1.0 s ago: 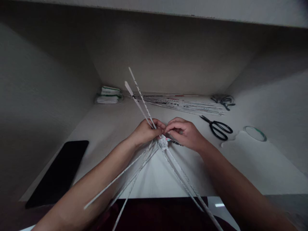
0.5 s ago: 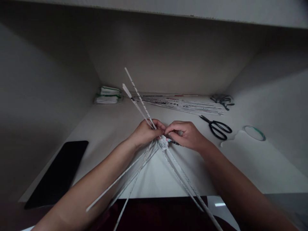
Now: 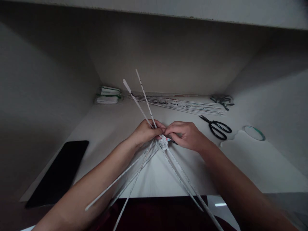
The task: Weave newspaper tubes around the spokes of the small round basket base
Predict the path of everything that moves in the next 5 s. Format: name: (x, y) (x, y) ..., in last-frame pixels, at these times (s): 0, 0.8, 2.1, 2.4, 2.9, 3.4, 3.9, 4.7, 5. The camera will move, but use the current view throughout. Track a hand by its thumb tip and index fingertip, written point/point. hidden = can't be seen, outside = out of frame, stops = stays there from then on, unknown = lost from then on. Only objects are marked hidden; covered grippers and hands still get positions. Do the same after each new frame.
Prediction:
round woven newspaper basket base with spokes: (163, 142) (158, 135) (161, 138) (162, 142) (161, 146) (158, 148) (161, 145) stops
left hand: (167, 132)/(165, 130) (161, 124)/(156, 122) (168, 126)/(160, 123) (170, 132)/(166, 131) (169, 134)/(165, 130) (167, 138)/(166, 135) (167, 134)/(164, 131) (168, 134)/(164, 131) (168, 133)/(165, 128)
right hand: (172, 133)/(165, 137) (173, 132)/(160, 130) (168, 129)/(168, 128) (169, 131)/(168, 131) (169, 129)/(169, 127) (172, 128)/(169, 127) (167, 131)/(167, 132) (167, 130)/(168, 133) (167, 129)/(169, 132)

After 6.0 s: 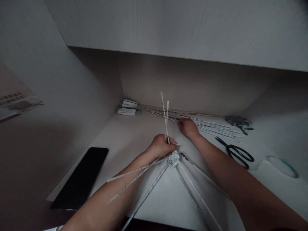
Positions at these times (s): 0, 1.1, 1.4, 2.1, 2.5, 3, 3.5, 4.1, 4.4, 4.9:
round woven newspaper basket base with spokes: (173, 158) (174, 159) (172, 155) (171, 152) (165, 150) (158, 145) stops
rolled newspaper tube with dark print: hidden hidden hidden (200, 117) (264, 133) (259, 144) (252, 139) (248, 135) (247, 135) (248, 138)
long white rolled newspaper tube: hidden (186, 130) (180, 130) stops
left hand: (177, 148)/(176, 148) (178, 149)/(177, 149) (176, 144)/(175, 145) (176, 140)/(174, 141) (173, 139)/(171, 138) (166, 133)/(164, 133) (166, 135)/(165, 134) (166, 136)/(165, 136) stops
right hand: (180, 124)/(179, 124) (181, 123)/(179, 123) (168, 116)/(167, 116) (167, 111)/(164, 110) (194, 127)/(188, 124) (197, 136)/(190, 132) (195, 134)/(188, 132) (193, 136)/(186, 131) (191, 137)/(184, 133) (188, 138)/(183, 135)

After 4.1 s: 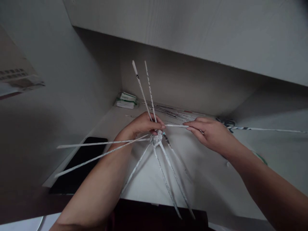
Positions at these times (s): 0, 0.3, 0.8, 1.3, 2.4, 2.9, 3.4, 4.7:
round woven newspaper basket base with spokes: (156, 137) (157, 138) (157, 138) (160, 140) (163, 142) (163, 142) (162, 142) (162, 145)
rolled newspaper tube with dark print: (236, 128) (235, 128) (235, 130) (236, 130) (233, 134) (227, 143) (229, 137) (230, 147)
left hand: (166, 128)/(165, 128) (166, 128)/(165, 128) (166, 129)/(166, 129) (168, 132)/(168, 131) (168, 132)/(167, 133) (168, 132)/(167, 132) (167, 134)/(165, 134) (167, 134)/(167, 135)
right hand: (190, 128)/(183, 125) (188, 129)/(181, 126) (186, 131)/(180, 129) (182, 131)/(177, 130) (176, 133)/(174, 134) (176, 132)/(170, 132) (170, 132)/(167, 134) (171, 135)/(170, 140)

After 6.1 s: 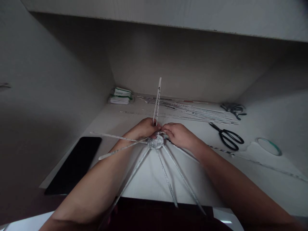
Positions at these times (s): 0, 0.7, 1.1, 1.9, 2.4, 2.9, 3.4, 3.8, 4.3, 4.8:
round woven newspaper basket base with spokes: (156, 141) (154, 142) (154, 142) (154, 144) (154, 144) (155, 142) (157, 141) (159, 139) (159, 137) (161, 137)
rolled newspaper tube with dark print: (232, 154) (231, 149) (232, 148) (230, 156) (229, 155) (229, 154) (227, 153) (228, 153) (228, 150) (239, 152)
left hand: (161, 129)/(160, 131) (161, 131)/(160, 132) (161, 131)/(160, 132) (163, 133)/(161, 134) (162, 133)/(161, 134) (162, 130)/(160, 131) (161, 126)/(159, 124) (164, 132)/(163, 127) (164, 129)/(162, 126) (164, 127)/(161, 124)
right hand: (165, 130)/(163, 134) (163, 137)/(162, 136) (162, 136)/(163, 137) (159, 133)/(162, 140) (162, 135)/(164, 141) (161, 130)/(167, 140) (159, 132)/(157, 132) (164, 125)/(162, 126) (164, 126)/(163, 124) (162, 126)/(164, 122)

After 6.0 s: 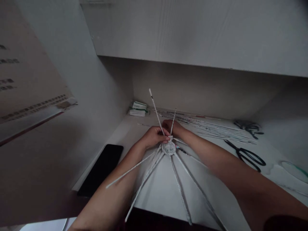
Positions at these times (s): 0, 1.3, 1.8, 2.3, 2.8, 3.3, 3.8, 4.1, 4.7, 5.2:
round woven newspaper basket base with spokes: (169, 148) (169, 146) (168, 147) (168, 147) (168, 148) (168, 148) (167, 149) (166, 148) (164, 150) (163, 152)
rolled newspaper tube with dark print: (274, 182) (233, 161) (232, 161) (232, 161) (209, 153) hidden hidden hidden (219, 161) (274, 182)
long white rolled newspaper tube: (193, 132) hidden hidden (252, 128) (254, 128) (253, 131) (253, 132) (253, 134) (249, 126) hidden
left hand: (173, 140)/(170, 137) (172, 139)/(168, 135) (171, 140)/(168, 136) (171, 139)/(168, 136) (172, 140)/(169, 137) (172, 139)/(171, 138) (172, 140)/(171, 139) (172, 140)/(172, 139) (171, 140)/(170, 139) (171, 145)/(170, 143)

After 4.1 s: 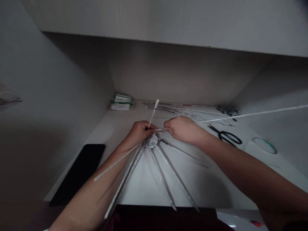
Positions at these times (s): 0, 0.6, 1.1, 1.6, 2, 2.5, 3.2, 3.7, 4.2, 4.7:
rolled newspaper tube with dark print: hidden (202, 146) (248, 159) (198, 145) (266, 166) (264, 166) (266, 166) (266, 166) (264, 166) (260, 165)
long white rolled newspaper tube: (231, 117) (228, 109) hidden hidden hidden hidden hidden hidden hidden hidden
long white rolled newspaper tube: hidden hidden (191, 110) (204, 113) (227, 112) (226, 112) (227, 109) (227, 115) (227, 116) (222, 123)
right hand: (166, 128)/(168, 131) (170, 123)/(170, 125) (157, 110)/(156, 108) (157, 110)/(154, 110) (170, 129)/(168, 129) (170, 128)/(171, 130) (168, 129)/(168, 131) (165, 129)/(166, 131) (163, 131)/(165, 133) (162, 131)/(165, 134)

